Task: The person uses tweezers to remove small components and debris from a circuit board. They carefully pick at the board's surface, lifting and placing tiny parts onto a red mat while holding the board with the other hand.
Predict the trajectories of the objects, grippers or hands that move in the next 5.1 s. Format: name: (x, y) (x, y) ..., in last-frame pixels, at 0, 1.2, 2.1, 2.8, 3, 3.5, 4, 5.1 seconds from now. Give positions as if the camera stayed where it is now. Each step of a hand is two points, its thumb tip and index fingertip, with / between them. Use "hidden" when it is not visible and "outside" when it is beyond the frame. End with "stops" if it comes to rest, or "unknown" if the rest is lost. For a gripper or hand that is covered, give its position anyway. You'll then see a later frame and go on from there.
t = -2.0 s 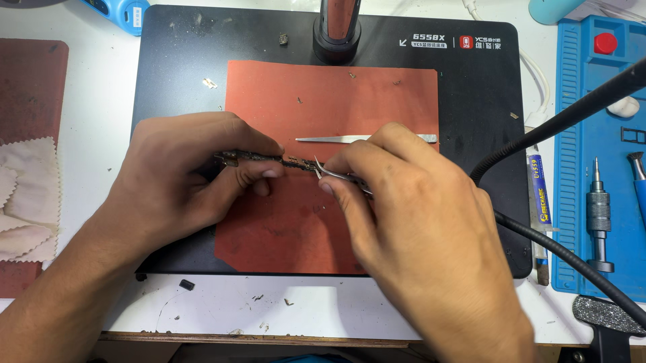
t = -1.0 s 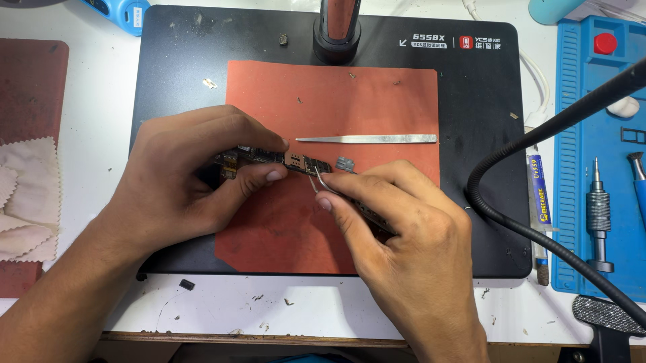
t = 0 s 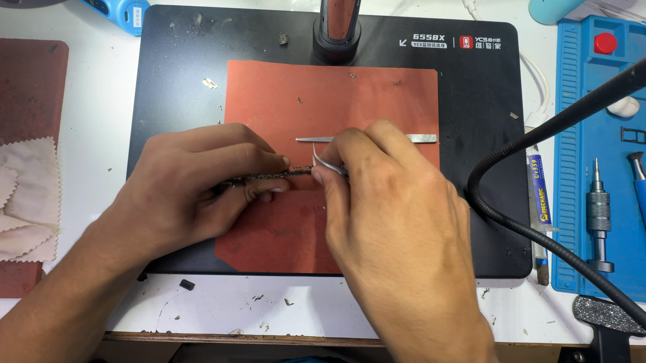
phone circuit board: (264, 176) (292, 180) (285, 196) (253, 162) (269, 190) (282, 217) (288, 242) (264, 211)
curved tweezers: (338, 171) (361, 190) (354, 197) (356, 173) (387, 206) (393, 232) (393, 232) (371, 238)
left hand: (268, 185)/(277, 172) (271, 179)/(291, 160) (275, 188)/(278, 169) (249, 164)/(248, 145) (262, 180)/(250, 169) (260, 237)/(251, 217) (256, 264)/(235, 230) (257, 206)/(262, 190)
right hand: (322, 166)/(332, 163) (375, 207)/(373, 172) (334, 195)/(348, 197) (341, 169)/(353, 166) (360, 201)/(374, 188) (366, 229)/(377, 189) (361, 230)/(382, 185) (355, 248)/(349, 210)

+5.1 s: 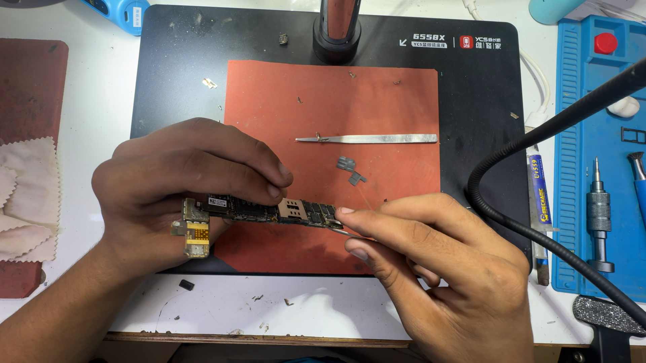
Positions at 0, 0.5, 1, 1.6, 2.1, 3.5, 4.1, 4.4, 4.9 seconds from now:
phone circuit board: (264, 213) (253, 242) (247, 274) (282, 276) (302, 243) (324, 195) stops
curved tweezers: (371, 240) (384, 256) (378, 261) (373, 237) (401, 227) (361, 204) (353, 199) (344, 197) (360, 207)
left hand: (258, 208)/(263, 192) (238, 243)/(253, 221) (277, 278)/(285, 231) (292, 250)/(297, 231) (271, 259)/(301, 218) (309, 216)/(318, 197) (305, 220)/(325, 198) (298, 217)/(319, 196) (285, 208)/(316, 191)
right hand: (356, 249)/(349, 211) (341, 268)/(351, 221) (342, 267)/(349, 228) (345, 249)/(341, 227) (370, 240)/(369, 224) (364, 225)/(374, 195) (373, 223)/(369, 195) (378, 225)/(379, 217) (359, 243)/(359, 232)

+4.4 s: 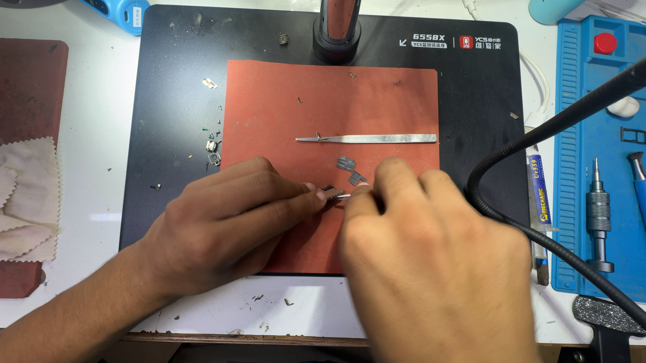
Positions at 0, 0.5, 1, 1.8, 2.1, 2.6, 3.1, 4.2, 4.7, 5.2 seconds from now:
phone circuit board: (329, 195) (326, 196) (282, 188) (302, 189) (301, 189) (306, 191) (291, 184) (269, 190) (276, 209) (296, 236)
curved tweezers: (344, 197) (360, 207) (378, 218) (342, 208) (343, 210) (343, 210) (366, 209) (334, 205) (329, 221) (328, 235)
left hand: (298, 217)/(319, 195) (285, 208)/(316, 191) (294, 188)/(303, 180) (285, 189)/(301, 189) (286, 188)/(300, 190) (279, 187)/(302, 189) (289, 187)/(298, 184) (280, 199)/(284, 194) (280, 222)/(287, 209) (276, 219)/(287, 221)
right hand: (377, 225)/(379, 217) (359, 242)/(359, 232) (365, 231)/(371, 202) (366, 224)/(354, 201) (362, 227)/(354, 200) (367, 227)/(358, 198) (344, 219)/(350, 196) (340, 214)/(330, 212) (340, 232)/(332, 227) (337, 239)/(327, 246)

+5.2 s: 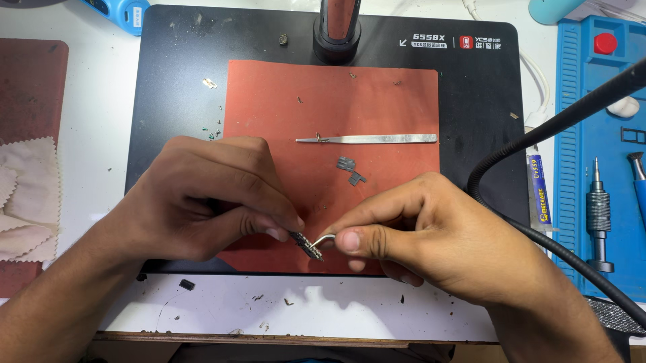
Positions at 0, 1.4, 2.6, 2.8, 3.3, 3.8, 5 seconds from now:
phone circuit board: (299, 238) (309, 220) (302, 238) (302, 246) (298, 198) (280, 189) (241, 166)
curved tweezers: (331, 237) (342, 256) (343, 253) (336, 259) (340, 191) (354, 179) (271, 245)
left hand: (278, 221)/(290, 222) (285, 224)/(287, 212) (287, 232)/(282, 222) (284, 234)/(285, 224) (302, 234)/(305, 165) (291, 234)/(293, 150) (240, 135)/(272, 122)
right hand: (340, 241)/(330, 248) (368, 282)/(348, 240) (351, 269)/(346, 250) (350, 268)/(347, 265) (357, 203)/(339, 216) (353, 171)/(381, 175) (276, 228)/(291, 230)

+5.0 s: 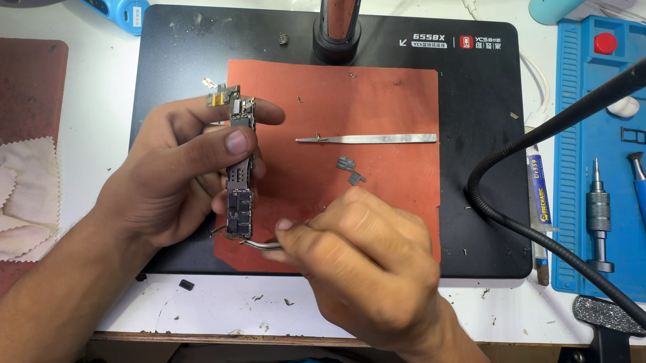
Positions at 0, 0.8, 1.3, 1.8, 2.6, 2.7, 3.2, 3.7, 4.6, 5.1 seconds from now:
phone circuit board: (240, 166) (230, 139) (215, 121) (223, 126) (220, 126) (222, 128) (211, 109) (220, 124) (254, 143) (278, 179)
curved tweezers: (271, 245) (298, 220) (301, 175) (318, 164) (289, 214) (290, 217) (323, 202) (318, 198) (337, 172) (323, 168)
curled metal strip: hidden hidden hidden hidden (269, 188) (270, 191) (273, 158) (272, 177) hidden hidden
left hand: (239, 135)/(271, 122) (231, 113)/(225, 98) (211, 96)/(195, 83) (212, 96)/(197, 81) (205, 93)/(189, 90) (207, 94)/(188, 90) (193, 77)/(172, 78) (204, 91)/(193, 103) (223, 123)/(223, 125) (268, 182)/(245, 133)
right hand: (276, 228)/(290, 230) (298, 228)/(290, 216) (313, 183)/(314, 173) (321, 174)/(334, 171) (305, 203)/(305, 193) (308, 205)/(304, 196) (311, 207)/(323, 183) (293, 207)/(318, 174) (315, 171)/(336, 147) (322, 182)/(336, 183)

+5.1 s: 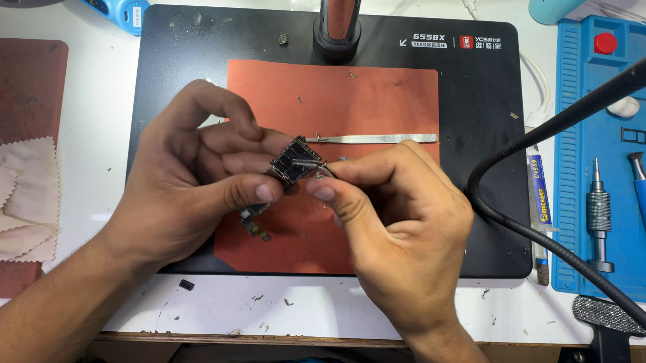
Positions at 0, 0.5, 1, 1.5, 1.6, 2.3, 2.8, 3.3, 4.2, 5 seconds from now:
phone circuit board: (278, 179) (270, 171) (282, 152) (259, 135) (259, 136) (267, 158) (271, 163) (271, 168) (286, 179) (286, 179)
curved tweezers: (323, 168) (322, 200) (325, 203) (368, 184) (363, 177) (364, 159) (356, 167) (358, 159) (355, 228) (280, 238)
curled metal strip: hidden (314, 193) (323, 195) (332, 193) (335, 192) (350, 188) stops
left hand: (267, 182)/(244, 134) (246, 162)/(231, 152) (262, 147)/(264, 145) (277, 139)/(262, 107) (278, 145)/(261, 111) (280, 177)/(280, 137) (281, 178)/(281, 141) (288, 183)/(283, 147) (259, 201)/(266, 140) (231, 238)/(219, 209)
right hand: (322, 183)/(336, 183) (339, 200)/(337, 230) (320, 213)/(334, 213) (345, 184)/(363, 164) (349, 179)/(364, 155) (367, 169)/(380, 150) (363, 174)/(368, 163) (367, 170)/(367, 166) (334, 234)/(347, 199) (284, 242)/(294, 221)

